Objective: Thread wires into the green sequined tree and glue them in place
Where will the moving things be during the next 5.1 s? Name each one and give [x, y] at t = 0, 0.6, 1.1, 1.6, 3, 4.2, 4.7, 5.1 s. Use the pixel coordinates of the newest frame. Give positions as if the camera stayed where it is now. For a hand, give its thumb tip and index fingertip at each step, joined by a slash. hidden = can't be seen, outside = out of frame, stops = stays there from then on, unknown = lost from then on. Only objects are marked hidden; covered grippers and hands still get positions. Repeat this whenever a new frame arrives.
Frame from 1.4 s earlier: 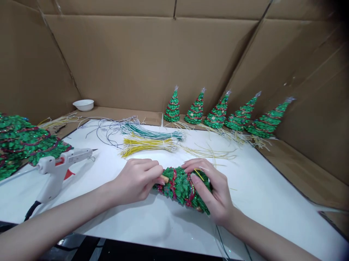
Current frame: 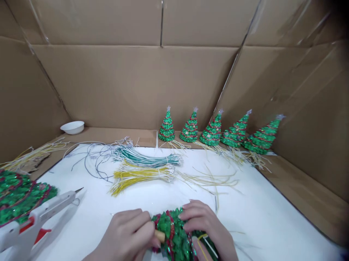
green sequined tree: [174, 233] [183, 255] [178, 235] [179, 237] [179, 235] stops
small wooden-handled tool: [159, 236] [159, 239] [159, 222] stops
single yellow wire: [203, 237] [206, 237] [195, 213] [199, 221] stops
left hand: [153, 230]/[148, 248] [154, 233]/[146, 248] [158, 217]/[146, 229] [155, 220]/[148, 234] stops
right hand: [194, 239]/[186, 235] [195, 240]/[186, 239] [191, 220]/[184, 219] [192, 225]/[185, 225] stops

